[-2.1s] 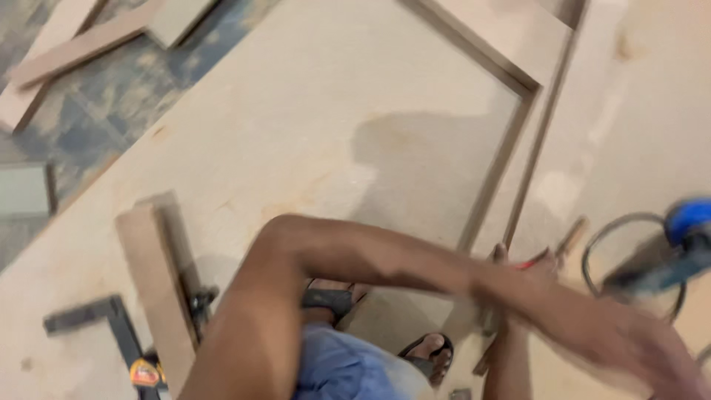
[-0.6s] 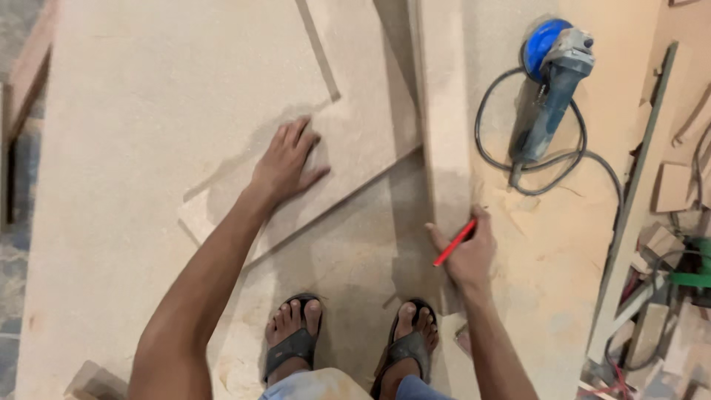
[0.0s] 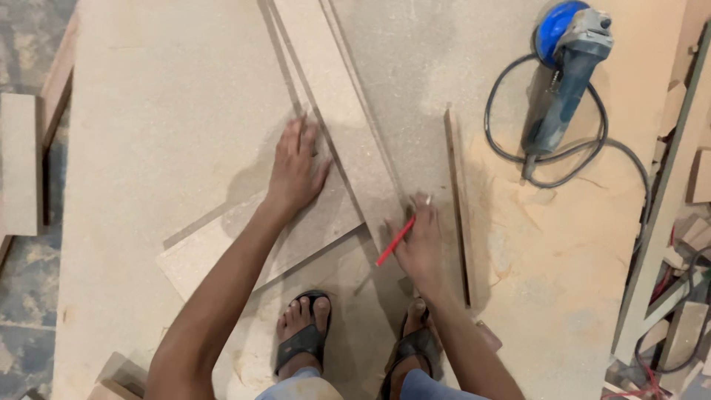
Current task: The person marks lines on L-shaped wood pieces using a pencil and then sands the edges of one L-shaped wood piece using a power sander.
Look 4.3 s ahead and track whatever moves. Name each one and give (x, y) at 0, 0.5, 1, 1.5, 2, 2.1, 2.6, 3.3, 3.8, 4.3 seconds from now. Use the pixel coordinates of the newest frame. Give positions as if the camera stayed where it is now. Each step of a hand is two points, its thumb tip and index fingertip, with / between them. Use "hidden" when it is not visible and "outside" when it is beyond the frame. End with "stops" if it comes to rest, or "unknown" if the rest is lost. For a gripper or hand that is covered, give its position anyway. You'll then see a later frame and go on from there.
L-shaped wood piece: (317, 211) (315, 214) (313, 227) stops
long straight wood plank: (344, 117) (341, 131) (344, 143) (348, 165) (350, 169) (349, 170) (350, 169) (350, 169) (349, 168) (346, 161)
red pencil: (398, 238) (394, 260) (392, 262) (396, 265) (396, 267) (396, 267) (396, 263) (396, 265) (395, 265) (421, 262)
left hand: (328, 159)/(310, 122) (325, 119)/(308, 89) (322, 122)/(307, 91) (319, 127)/(305, 98) (318, 131)/(304, 101) (319, 130)/(305, 102) (319, 130)/(304, 103) (319, 131)/(304, 104) (319, 132)/(306, 103) (321, 130)/(306, 97)
right hand: (385, 223)/(413, 197) (391, 232)/(394, 218) (389, 235)/(390, 220) (391, 239)/(393, 224) (393, 239)/(395, 225) (394, 239)/(395, 225) (394, 236)/(395, 223) (393, 236)/(394, 223) (393, 235)/(394, 223) (413, 231)/(410, 212)

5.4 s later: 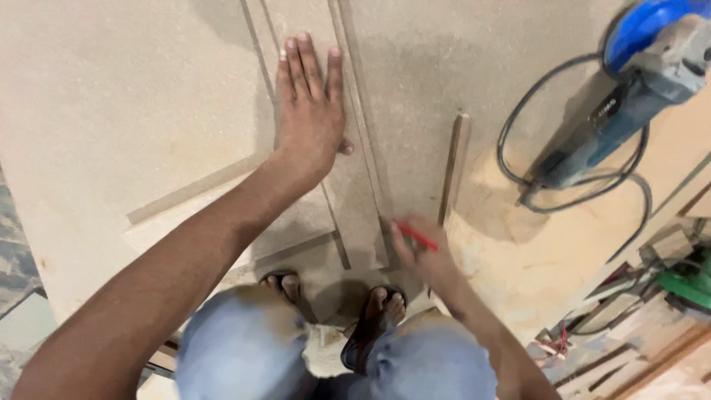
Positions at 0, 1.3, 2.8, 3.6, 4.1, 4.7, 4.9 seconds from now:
L-shaped wood piece: (298, 211) (298, 211) (349, 182) (171, 188) (160, 186) (243, 31) (256, 19)
long straight wood plank: (328, 100) (298, 21) (635, 141) (564, 119) (513, 97) (479, 45) (430, 55)
red pencil: (416, 236) hidden (539, 312) (538, 294) (503, 274) (492, 263) (473, 255)
left hand: (350, 148)/(330, 52) (331, 112)/(323, 46) (410, 154)/(348, 98) (234, 198)/(180, 160) (222, 153)/(154, 188) outside outside

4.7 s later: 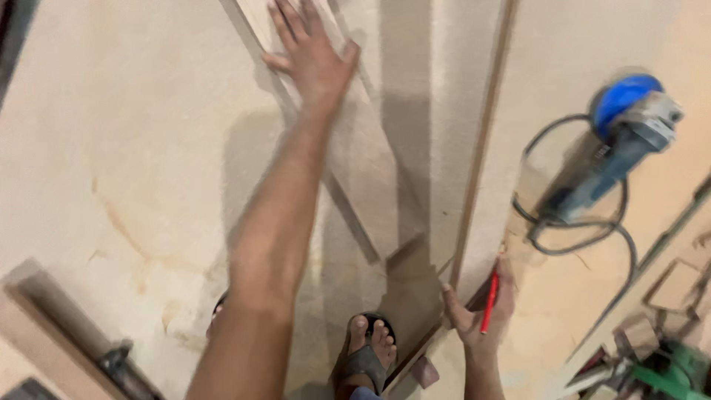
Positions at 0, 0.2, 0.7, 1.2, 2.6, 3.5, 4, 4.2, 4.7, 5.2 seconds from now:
L-shaped wood piece: (317, 67) (333, 61) (307, 56) (307, 94) stops
long straight wood plank: (502, 122) (463, 122) (353, 115) (358, 121) (366, 161) (364, 163) (363, 143) (363, 143) (366, 140) (344, 118)
red pencil: (490, 300) (473, 291) (417, 252) (416, 259) (421, 262) (420, 261) (416, 261) (415, 261) (416, 260) (429, 141)
left hand: (349, 45)/outside (333, 27)/outside (327, 86)/(307, 42) (316, 90)/(317, 52) (310, 98)/(315, 74) (310, 100)/(315, 76) (311, 96)/(312, 57) (310, 95)/(312, 57) (311, 96)/(313, 55) (339, 75)/(329, 35)
right hand: (447, 287)/(501, 256) (431, 284)/(484, 255) (393, 248)/(418, 220) (401, 239)/(410, 226) (408, 246)/(412, 231) (407, 244)/(410, 230) (401, 245)/(408, 231) (400, 245)/(408, 231) (400, 244)/(409, 230) (423, 132)/(427, 120)

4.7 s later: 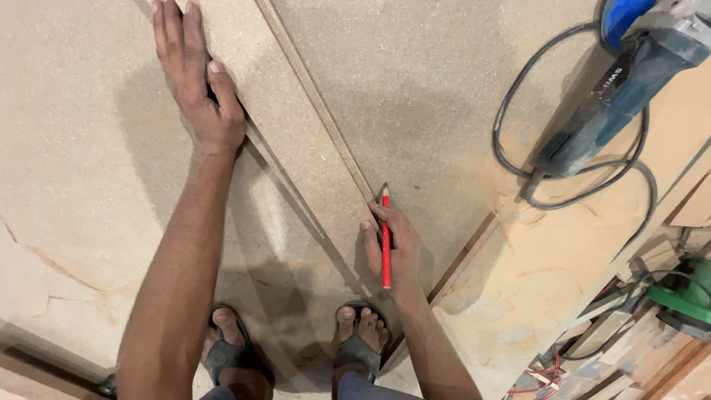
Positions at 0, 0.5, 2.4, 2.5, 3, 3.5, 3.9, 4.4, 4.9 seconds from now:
L-shaped wood piece: (200, 67) (200, 67) (200, 67) (184, 65) outside outside outside outside outside
long straight wood plank: (289, 117) (245, 86) (250, 147) (255, 147) (552, 212) (583, 313) (481, 313) (519, 350) (519, 350)
red pencil: (386, 238) (369, 109) (374, 227) (375, 211) (485, 315) (481, 375) outside (466, 316) (460, 296)
thin wood strip: (440, 286) (440, 286) (440, 286) (440, 286) (440, 286) (440, 286) (440, 286) (440, 286) (470, 234)
left hand: (216, 64)/(192, 8) (239, 27)/outside (226, 3)/outside outside (333, 105)/(256, 58) (280, 93)/(195, 36) (264, 105)/(176, 55) (299, 96)/(203, 60) (314, 92)/(218, 54)
right hand: (366, 223)/(373, 205) (355, 94)/(355, 76) (322, 254)/(367, 201) (319, 244)/(367, 189) (434, 311)/(490, 303) (453, 363)/(495, 368) (406, 399)/(442, 397) (440, 323)/(463, 317) (450, 254)/(461, 254)

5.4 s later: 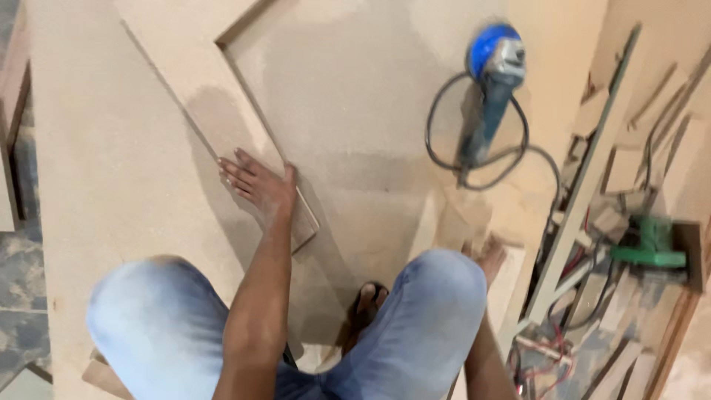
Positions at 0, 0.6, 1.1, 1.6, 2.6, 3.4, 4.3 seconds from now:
L-shaped wood piece: (189, 44) outside (143, 3) outside (110, 47) (82, 21) (117, 46)
power sander with blue disc: (492, 98) (500, 82) (490, 86) (465, 96) (438, 81) (227, 35) (216, 58)
left hand: (290, 164)/(232, 151) (218, 147)/(165, 113) (180, 139)/(100, 105) (178, 148)/(92, 111) (110, 104)/(82, 76) (81, 78)/(72, 58) (89, 47)/(83, 25)
right hand: (456, 239)/(485, 230) (486, 82)/(517, 75) (475, 86)/(503, 79) (451, 107)/(479, 92) (421, 88)/(438, 74) (202, 31)/(215, 25) (201, 61)/(216, 54)

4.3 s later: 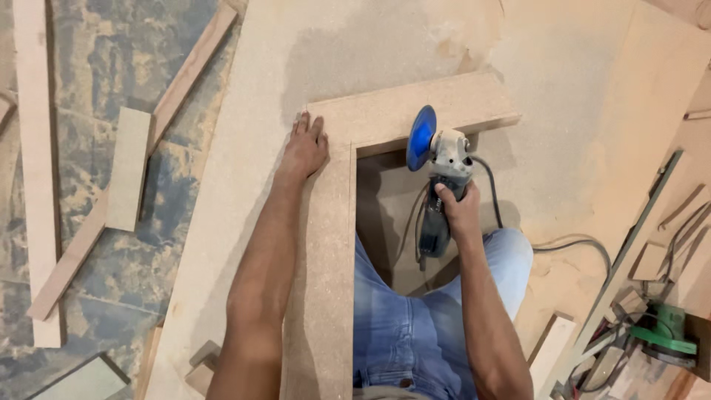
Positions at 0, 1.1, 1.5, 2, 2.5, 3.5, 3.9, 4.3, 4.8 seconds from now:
power sander with blue disc: (444, 183) (410, 148) (406, 146) stops
right hand: (438, 186)/(440, 178) (401, 172)/(426, 153) (396, 171)/(420, 153) stops

